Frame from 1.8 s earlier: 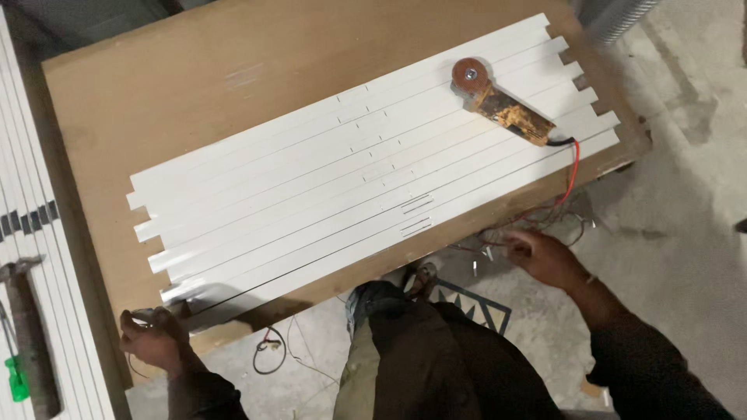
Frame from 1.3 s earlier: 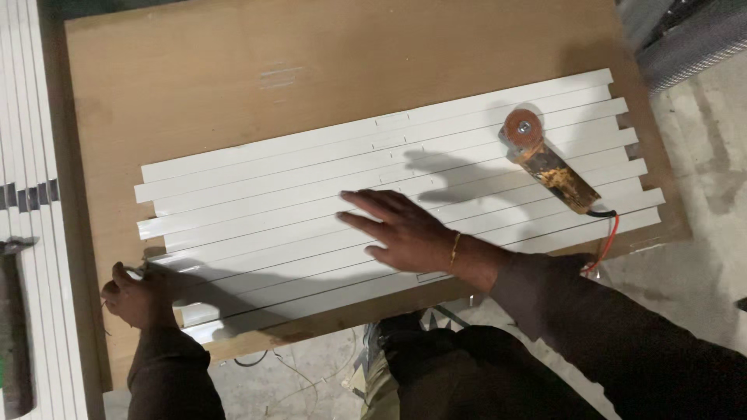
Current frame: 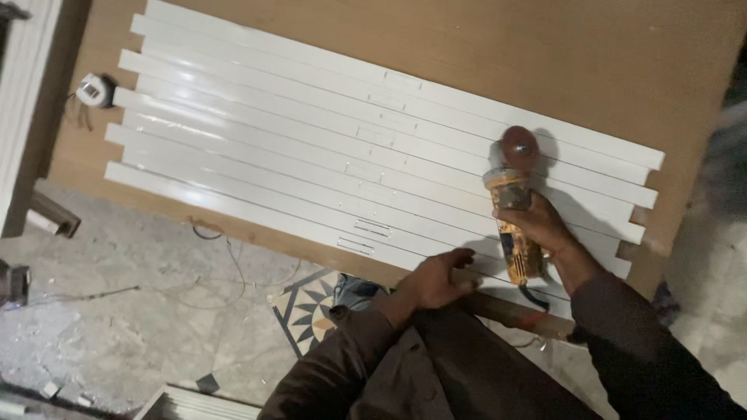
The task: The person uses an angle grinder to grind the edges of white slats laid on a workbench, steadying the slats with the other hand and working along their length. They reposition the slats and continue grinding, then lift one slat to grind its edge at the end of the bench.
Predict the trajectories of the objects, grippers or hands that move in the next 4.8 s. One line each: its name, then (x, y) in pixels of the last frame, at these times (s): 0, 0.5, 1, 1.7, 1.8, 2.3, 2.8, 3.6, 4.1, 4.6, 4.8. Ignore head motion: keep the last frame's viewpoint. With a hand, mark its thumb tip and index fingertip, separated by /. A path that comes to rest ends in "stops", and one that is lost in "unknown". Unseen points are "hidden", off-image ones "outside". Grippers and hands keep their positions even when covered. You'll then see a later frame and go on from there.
yellow angle grinder: (514, 210) (455, 212) (476, 226) (461, 232) (465, 219) (443, 179) (439, 198) stops
left hand: (476, 282)/(471, 246) (470, 310)/(469, 261) (465, 337)/(452, 268) (462, 338)/(454, 271) (452, 334)/(447, 271) (491, 254)/(479, 212) (499, 230)/(470, 196) (499, 229)/(476, 196) stops
right hand: (492, 211)/(497, 196) (461, 222)/(429, 199) (477, 244)/(448, 203) (458, 224)/(436, 211) (457, 219)/(440, 203) (421, 198)/(418, 182) (422, 214)/(420, 201) (416, 221)/(413, 207) (420, 217)/(421, 202) stops

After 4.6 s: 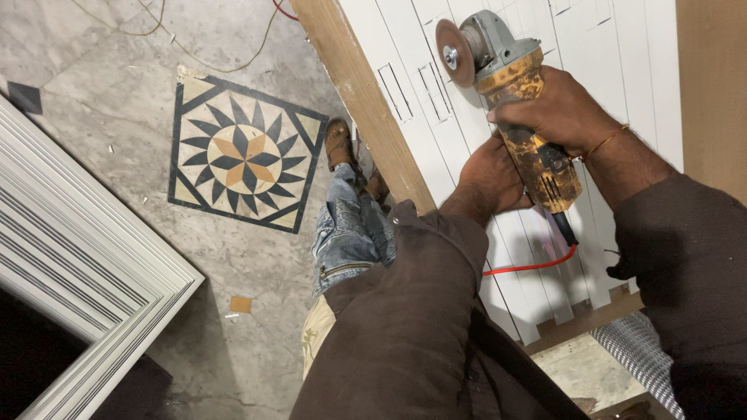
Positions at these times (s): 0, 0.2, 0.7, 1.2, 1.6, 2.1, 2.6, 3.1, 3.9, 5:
left hand: (539, 197)/(545, 153) (541, 199)/(543, 156) (544, 195)/(547, 156) (547, 197)/(550, 156) (547, 196)/(550, 158) (544, 188)/(548, 157) (546, 178)/(550, 152) (540, 187)/(552, 157) (550, 187)/(558, 152) (549, 191)/(555, 158)
right hand: (498, 118)/(505, 103) (498, 118)/(507, 103) (498, 116)/(504, 101) (498, 118)/(503, 102) (500, 118)/(505, 103) (502, 119)/(507, 103) (505, 120)/(510, 101) (506, 121)/(510, 105) (507, 116)/(511, 98) (505, 110)/(517, 89)

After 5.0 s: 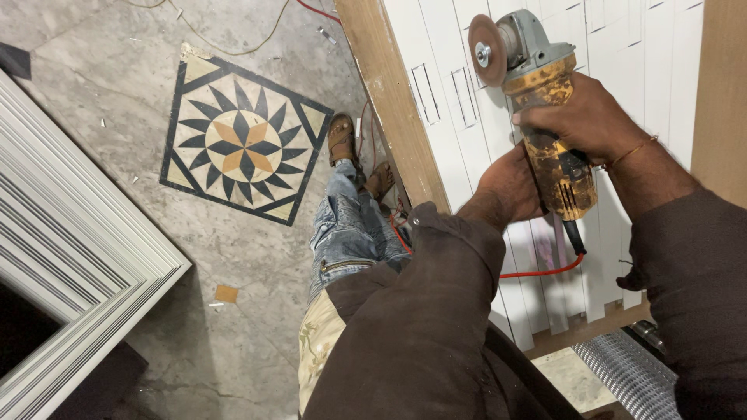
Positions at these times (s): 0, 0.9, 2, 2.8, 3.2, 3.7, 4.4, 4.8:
yellow angle grinder: (549, 117) (547, 112) (569, 122) (564, 123) (562, 124) (560, 121) (560, 126) (560, 128)
right hand: (521, 121)/(533, 101) (518, 116)/(527, 96) (540, 127)/(547, 106) (537, 128)/(543, 110) (537, 129)/(547, 108) (533, 126)/(540, 107) (535, 131)/(540, 114) (534, 131)/(541, 115)

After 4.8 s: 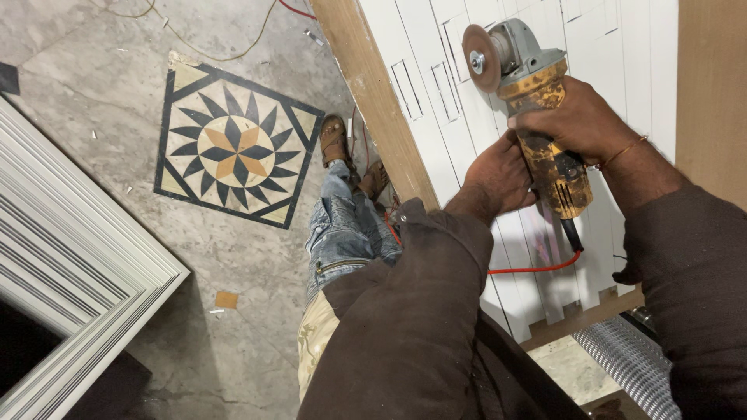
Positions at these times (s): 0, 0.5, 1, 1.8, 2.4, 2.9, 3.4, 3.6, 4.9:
yellow angle grinder: (543, 120) (544, 117) (545, 109) (542, 103) (542, 101) (541, 99) (685, 123) outside (587, 122)
left hand: (541, 192)/(548, 156) (542, 192)/(549, 157) (546, 195)/(549, 160) (546, 197)/(545, 163) (546, 198)/(547, 163) (546, 199)/(549, 160) (545, 205)/(566, 152) (546, 206)/(566, 155) (570, 203)/(568, 147)
right hand: (517, 124)/(524, 108) (518, 122)/(519, 106) (519, 116)/(526, 98) (516, 110)/(521, 91) (516, 109)/(522, 89) (516, 107)/(522, 85) (659, 125)/(652, 109) (735, 140)/(731, 125) (560, 125)/(560, 106)

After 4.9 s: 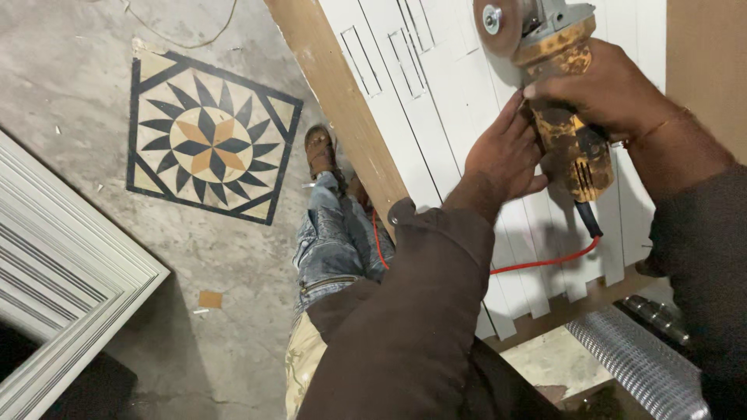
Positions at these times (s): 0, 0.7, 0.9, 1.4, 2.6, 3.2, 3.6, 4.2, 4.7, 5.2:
yellow angle grinder: (561, 87) (561, 89) (561, 88) (562, 88) (560, 91) (559, 94) (561, 93) (561, 83) (559, 77) (559, 71)

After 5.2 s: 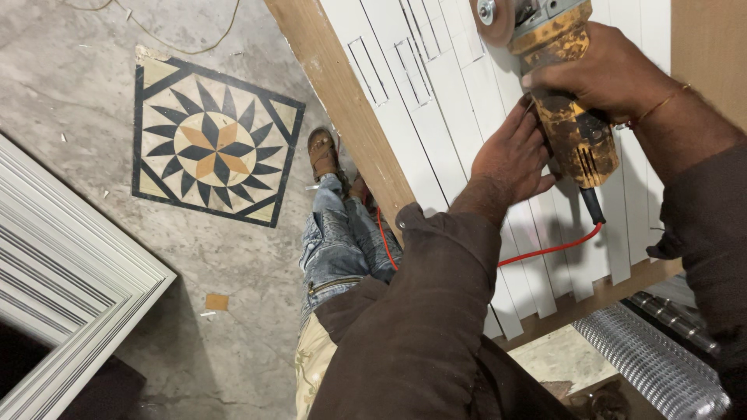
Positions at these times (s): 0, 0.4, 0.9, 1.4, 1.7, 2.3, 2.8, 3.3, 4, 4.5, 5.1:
yellow angle grinder: (560, 70) (558, 66) (557, 64) (577, 65) (564, 101) (555, 106) (554, 104) (556, 101) (552, 104) (552, 103) (555, 93)
left hand: (560, 178)/(548, 134) (555, 176)/(546, 136) (554, 176)/(545, 133) (557, 177)/(548, 132) (555, 171)/(558, 130) (553, 178)/(560, 139) (554, 177)/(561, 139) (551, 176)/(558, 142) (546, 180)/(558, 146) (553, 176)/(556, 140) (556, 168)/(562, 130)
right hand: (532, 81)/(536, 65) (530, 76)/(533, 59) (529, 75)/(532, 57) (554, 74)/(546, 57) (536, 105)/(533, 86) (528, 113)/(531, 93) (527, 112)/(529, 94) (529, 110)/(533, 92) (525, 113)/(531, 96) (524, 111)/(528, 92) (528, 101)/(530, 87)

